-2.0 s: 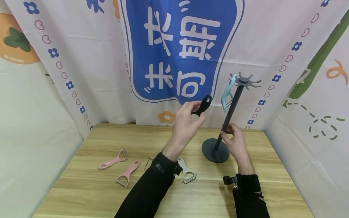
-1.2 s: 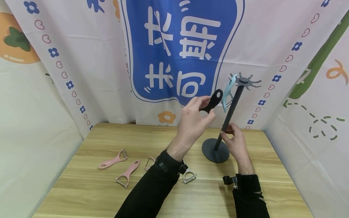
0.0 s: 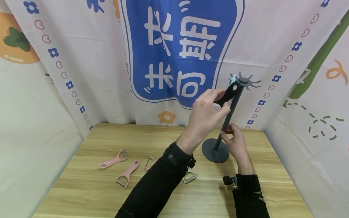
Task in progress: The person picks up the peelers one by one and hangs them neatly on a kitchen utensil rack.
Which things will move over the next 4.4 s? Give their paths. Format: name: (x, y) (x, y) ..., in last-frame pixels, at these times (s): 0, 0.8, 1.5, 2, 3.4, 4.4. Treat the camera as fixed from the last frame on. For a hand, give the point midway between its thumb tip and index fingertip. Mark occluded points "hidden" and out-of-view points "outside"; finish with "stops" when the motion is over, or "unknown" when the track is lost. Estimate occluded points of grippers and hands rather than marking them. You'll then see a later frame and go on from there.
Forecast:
black peeler: (226, 98) (228, 99) (233, 102) (221, 95) stops
left hand: (221, 98) (223, 99) (219, 100) (207, 106) (188, 121) (178, 151)

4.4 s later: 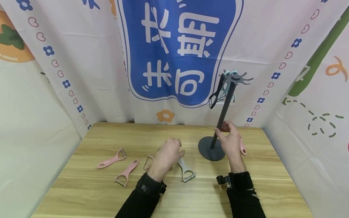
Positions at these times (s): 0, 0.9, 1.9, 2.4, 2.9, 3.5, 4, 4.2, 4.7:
white peeler: (185, 169) (187, 171) (185, 168) (186, 163) (188, 149) (189, 138) (191, 133) (192, 130) (194, 120)
left hand: (177, 150) (178, 165) (179, 164) (180, 159) (183, 147) (184, 136) (186, 131) (188, 128) (190, 120)

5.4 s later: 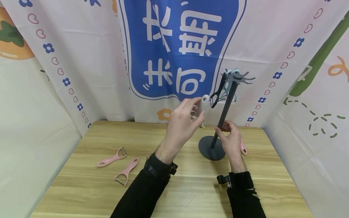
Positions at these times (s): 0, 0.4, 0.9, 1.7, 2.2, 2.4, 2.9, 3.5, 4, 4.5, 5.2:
white peeler: (202, 107) (206, 102) (213, 96) (220, 90) (221, 90) (222, 91) (223, 91) (220, 94) stops
left hand: (197, 106) (201, 101) (207, 96) (213, 89) (215, 90) (216, 90) (216, 91) (207, 100) (204, 114) (210, 125) (217, 129)
right hand: (213, 125) (214, 125) (214, 125) (213, 125) (214, 125) (214, 125) (213, 125) (217, 124) (225, 122) (232, 121) (233, 121)

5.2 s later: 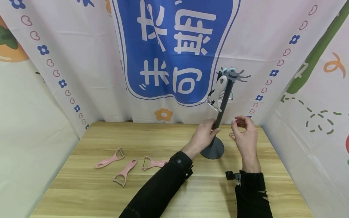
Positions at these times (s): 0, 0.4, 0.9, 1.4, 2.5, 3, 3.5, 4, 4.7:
black peeler: (214, 89) (214, 89) (208, 84) (188, 84) (146, 83) (141, 85) stops
white peeler: (217, 93) (217, 93) (207, 89) (183, 86) (141, 84) (135, 86) stops
pink peeler: (232, 136) (232, 136) (232, 136) (232, 136) (232, 136) (232, 136) (232, 136) (229, 138) (219, 143)
dark gray utensil rack: (220, 116) (220, 115) (214, 113) (196, 110) (159, 107) (154, 109) stops
left hand: (214, 128) (214, 128) (209, 127) (193, 123) (157, 121) (153, 122) stops
right hand: (230, 119) (230, 119) (229, 119) (228, 120) (227, 120) (230, 123) (235, 134) (236, 139) (226, 140)

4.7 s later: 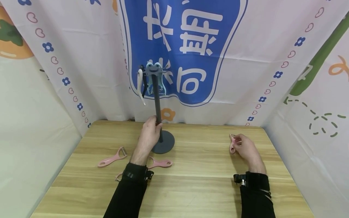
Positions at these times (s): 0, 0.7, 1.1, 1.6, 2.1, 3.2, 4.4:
black peeler: (146, 84) (146, 84) (146, 84) (146, 84) (154, 86) (160, 86) (160, 86)
white peeler: (140, 85) (140, 85) (140, 85) (140, 85) (148, 89) (154, 90) (154, 90)
pink peeler: (233, 144) (233, 145) (232, 146) (230, 145) (225, 146) (209, 136) (199, 109)
dark gray utensil rack: (158, 109) (158, 109) (158, 109) (158, 110) (165, 112) (170, 112) (170, 113)
left hand: (156, 122) (157, 122) (157, 123) (157, 123) (163, 125) (167, 127) (167, 127)
right hand: (228, 141) (227, 141) (227, 143) (223, 144) (220, 145) (204, 136) (194, 109)

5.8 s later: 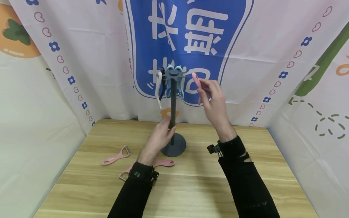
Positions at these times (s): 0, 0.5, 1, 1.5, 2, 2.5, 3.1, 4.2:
pink peeler: (198, 85) (195, 77) (193, 78) (190, 81) (188, 83) stops
right hand: (194, 85) (191, 78) (187, 79) (184, 82) (183, 85) (188, 88) (189, 109) (180, 139)

